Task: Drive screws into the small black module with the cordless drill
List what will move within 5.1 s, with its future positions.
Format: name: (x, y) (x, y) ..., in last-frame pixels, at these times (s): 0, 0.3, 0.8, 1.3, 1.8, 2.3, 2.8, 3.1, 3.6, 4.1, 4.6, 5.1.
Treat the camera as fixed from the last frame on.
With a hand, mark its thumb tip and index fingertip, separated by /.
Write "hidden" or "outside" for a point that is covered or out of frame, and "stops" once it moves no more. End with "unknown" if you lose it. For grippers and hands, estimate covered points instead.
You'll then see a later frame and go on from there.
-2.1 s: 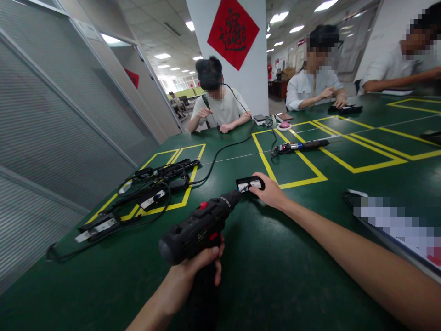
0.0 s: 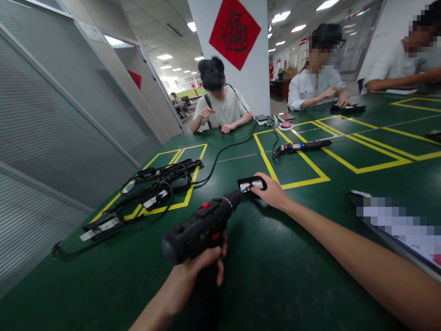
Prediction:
black and red cordless drill: (203, 230) (203, 230) (204, 230) (204, 230) (203, 230) (203, 230) (203, 229) (203, 229) (203, 230) (204, 230) (206, 231) (216, 234)
left hand: (222, 245)/(226, 240) (222, 246)/(227, 239) (222, 247)/(226, 240) (222, 246)/(225, 244) (222, 246)/(227, 240) (222, 245)/(225, 240) (222, 246)/(226, 242) (222, 246)/(225, 243) (222, 246)/(225, 242) (222, 245)/(226, 239) (226, 247)/(229, 244) (235, 250)/(234, 253)

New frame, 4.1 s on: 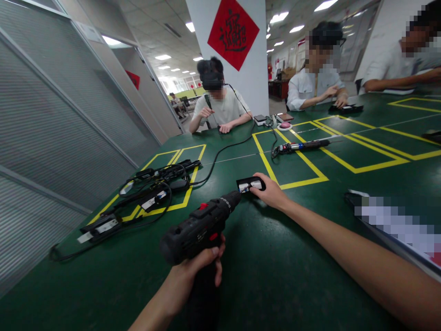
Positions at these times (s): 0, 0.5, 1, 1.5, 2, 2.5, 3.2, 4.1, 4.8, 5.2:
black and red cordless drill: (202, 231) (205, 232) (214, 235) (226, 240) (224, 239) (214, 235) stops
left hand: (221, 246)/(225, 240) (224, 248)/(228, 245) (233, 251)/(233, 254) (239, 260)/(238, 231) (243, 259)/(241, 242) (231, 254)/(232, 250) (232, 254)/(233, 249) (230, 252)/(232, 243) (230, 252)/(232, 252) (230, 254)/(233, 252)

